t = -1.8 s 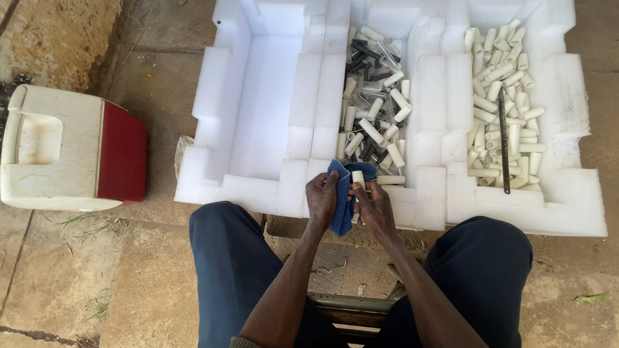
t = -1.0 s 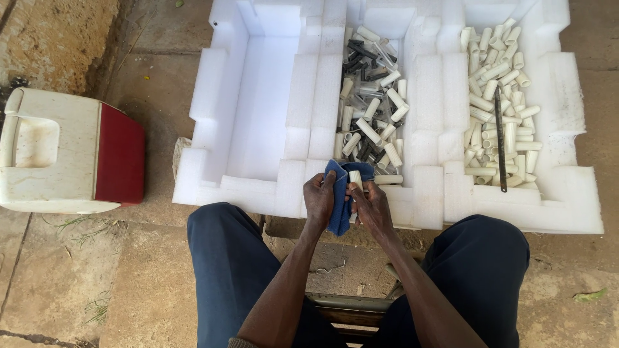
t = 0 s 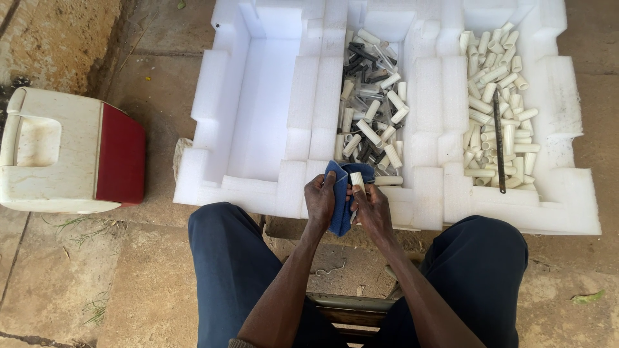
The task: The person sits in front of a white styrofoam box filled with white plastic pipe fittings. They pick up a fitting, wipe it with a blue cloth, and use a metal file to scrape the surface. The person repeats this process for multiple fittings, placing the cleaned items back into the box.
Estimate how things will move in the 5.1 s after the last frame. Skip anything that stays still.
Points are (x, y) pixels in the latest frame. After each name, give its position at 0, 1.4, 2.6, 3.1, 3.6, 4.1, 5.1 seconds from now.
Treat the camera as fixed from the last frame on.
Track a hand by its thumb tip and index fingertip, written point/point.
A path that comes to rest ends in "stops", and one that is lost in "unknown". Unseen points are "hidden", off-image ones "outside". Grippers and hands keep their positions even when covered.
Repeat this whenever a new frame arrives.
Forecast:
metal hacksaw blade: (499, 141) (499, 141) (500, 138) (479, 189) (354, 228) (354, 245) (343, 246)
short white pipe piece: (357, 183) (313, 178) (313, 172) (309, 166) (303, 166) (303, 164) (290, 165)
left hand: (330, 172)/(338, 182) (308, 163)/(310, 161) (328, 174)/(314, 166) (323, 173)/(317, 159) (313, 166)/(302, 155) (316, 168)/(307, 149) (297, 159)/(297, 155)
right hand: (356, 186)/(352, 189) (344, 199)/(347, 179) (480, 148)/(499, 144) (499, 159)/(478, 171) (390, 293)/(383, 260) (391, 305)/(385, 273) (377, 298)/(370, 273)

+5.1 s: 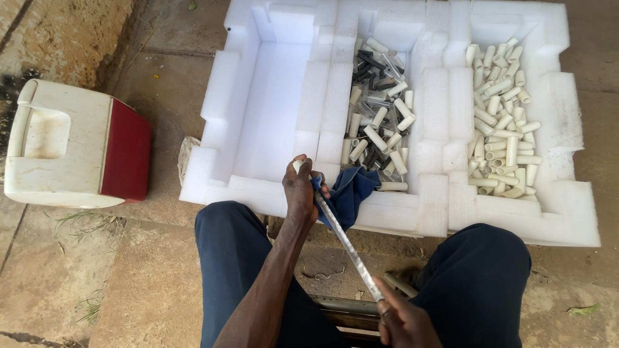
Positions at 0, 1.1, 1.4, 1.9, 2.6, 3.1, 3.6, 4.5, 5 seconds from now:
blue cloth: (348, 196) (352, 196) (354, 194) (349, 193) (354, 191) (354, 192) (350, 190) (348, 152) (350, 165)
metal hacksaw blade: (350, 249) (343, 237) (355, 231) (356, 233) (358, 234) (357, 235) (357, 216) (374, 114) (366, 137)
short white pipe piece: (300, 167) (311, 163) (323, 155) (319, 160) (324, 175) (326, 177) (318, 166) (323, 86) (331, 111)
left hand: (307, 161)/(306, 158) (314, 156)/(322, 153) (331, 149)/(335, 149) (318, 147)/(330, 144) (312, 159)/(324, 159) (315, 156)/(329, 158) (309, 147)/(318, 145) (324, 77)/(326, 81) (332, 104)/(333, 106)
right hand: (383, 302)/(375, 277) (363, 276)/(363, 255) (367, 271)/(371, 245) (372, 274)/(375, 242) (371, 274)/(374, 244) (371, 277)/(372, 247) (372, 256)/(369, 228) (385, 149)/(380, 135) (366, 185)/(365, 168)

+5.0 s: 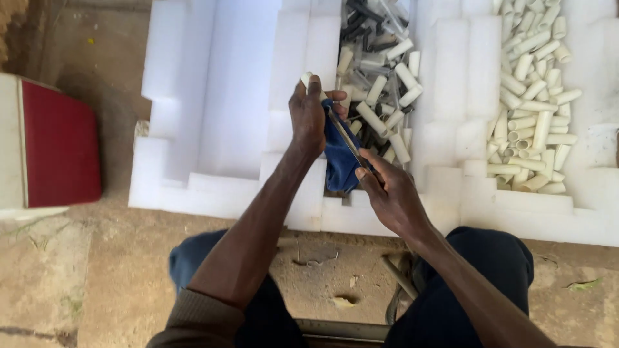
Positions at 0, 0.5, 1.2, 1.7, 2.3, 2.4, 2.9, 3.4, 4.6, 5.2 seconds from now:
blue cloth: (339, 155) (335, 140) (333, 136) (330, 132) (336, 138) (336, 137) (339, 140) (341, 138) (348, 160) (351, 161)
metal hacksaw blade: (356, 152) (346, 171) (353, 169) (346, 181) (345, 188) (343, 187) (343, 195) (346, 198) (364, 194) (363, 193)
short white pipe piece: (312, 85) (308, 76) (311, 78) (301, 78) (309, 96) (308, 97) (298, 92) (310, 99) (353, 98) (353, 96)
left hand: (313, 78)/(315, 77) (301, 68)/(320, 68) (300, 63)/(317, 65) (286, 62)/(303, 63) (294, 79)/(313, 80) (294, 79)/(312, 81) (280, 75)/(301, 75) (295, 83)/(313, 83) (343, 77)/(355, 79) (340, 78)/(359, 80)
right hand: (358, 190)/(358, 164) (339, 144)/(330, 159) (335, 132)/(329, 141) (324, 142)/(316, 149) (328, 146)/(315, 153) (326, 146)/(314, 153) (322, 151)/(312, 159) (328, 150)/(315, 155) (346, 147)/(344, 151) (349, 151)/(343, 158)

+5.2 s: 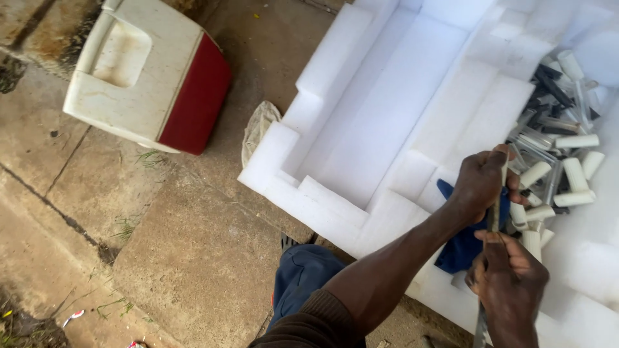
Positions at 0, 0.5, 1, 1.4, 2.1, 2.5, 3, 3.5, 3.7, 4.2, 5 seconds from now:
blue cloth: (466, 235) (455, 230) (468, 216) (467, 215) (478, 209) (472, 209) (470, 209) (466, 212) (466, 209) stops
metal hacksaw blade: (486, 285) (474, 292) (472, 283) (476, 281) (502, 286) (477, 278) (489, 278) (476, 283) (479, 277) (484, 279) (481, 285)
short white pipe piece: (504, 171) (491, 166) (477, 157) (463, 147) (497, 149) (482, 149) (478, 152) (473, 156) (474, 153) (475, 145) hidden
left hand: (501, 148)/(517, 157) (493, 141)/(504, 151) (476, 134)/(490, 142) (465, 126)/(480, 135) (497, 135)/(514, 143) (481, 136)/(499, 141) (486, 145)/(497, 145) (474, 139)/(482, 142) (484, 143)/(491, 143) (476, 146)/(476, 137) (472, 129)/(491, 144)
right hand: (489, 232)/(473, 234) (481, 226)/(463, 222) (478, 230)/(456, 228) (476, 240)/(456, 237) (501, 241)/(480, 240) (474, 237)/(456, 235) (485, 231)/(468, 230) (466, 237)/(451, 238) (476, 233)/(460, 233) stops

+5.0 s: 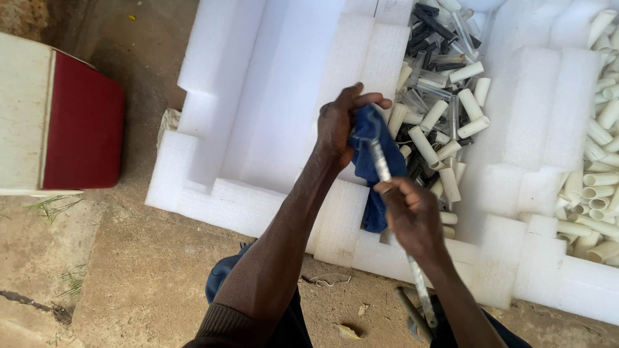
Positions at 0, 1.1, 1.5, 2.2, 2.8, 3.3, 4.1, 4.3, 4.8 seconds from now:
metal hacksaw blade: (404, 234) (408, 227) (402, 238) (407, 245) (404, 240) (396, 240) (392, 245) (406, 238) (405, 242)
short white pipe piece: hidden (360, 129) (384, 116) (362, 125) (367, 129) (370, 117) (377, 116) (368, 122) (354, 126)
left hand: (358, 86)/(381, 96) (365, 116)/(375, 93) (371, 107)/(384, 95) (362, 110)/(365, 94) (374, 113)/(379, 91) (348, 84)/(375, 80) (356, 100)/(369, 86) (364, 119)/(360, 94) (363, 106)/(366, 92)
right hand: (387, 188)/(375, 190) (393, 185)/(379, 186) (385, 196)/(372, 200) (386, 196)/(374, 202) (393, 188)/(378, 189) (378, 198)/(367, 201) (375, 201)/(363, 202) (393, 184)/(379, 184) (390, 191)/(377, 191)

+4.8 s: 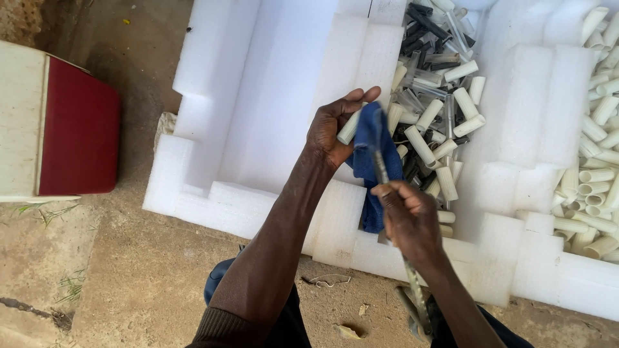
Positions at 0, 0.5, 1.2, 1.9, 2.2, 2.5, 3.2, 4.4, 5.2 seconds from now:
blue cloth: (374, 161) (374, 168) (375, 160) (375, 163) (379, 156) (384, 148) (376, 144) (404, 158) (372, 159)
metal hacksaw blade: (402, 242) (391, 248) (399, 239) (394, 240) (403, 232) (382, 221) (389, 228) (383, 230) (369, 235)
short white pipe piece: (350, 127) (361, 119) (348, 133) (349, 128) (338, 118) (284, 103) (255, 98) stops
white pipe piece: (420, 145) (420, 145) (420, 145) (420, 145) (420, 145) (420, 145) (420, 145) (421, 152) (359, 102)
left hand: (359, 107)/(361, 92) (352, 119)/(359, 96) (349, 93)/(363, 92) (342, 88)/(360, 92) (330, 80)/(347, 88) (279, 76)/(294, 86) (373, 96)/(351, 66) (415, 159)/(423, 140) (345, 123)/(363, 99)
right hand: (387, 191)/(374, 192) (370, 205)/(359, 208) (383, 194)/(370, 196) (369, 194)/(361, 201) (397, 183)/(381, 184) (374, 193)/(362, 193) (383, 189)/(367, 191) (378, 210)/(371, 210) (362, 206)/(350, 207)

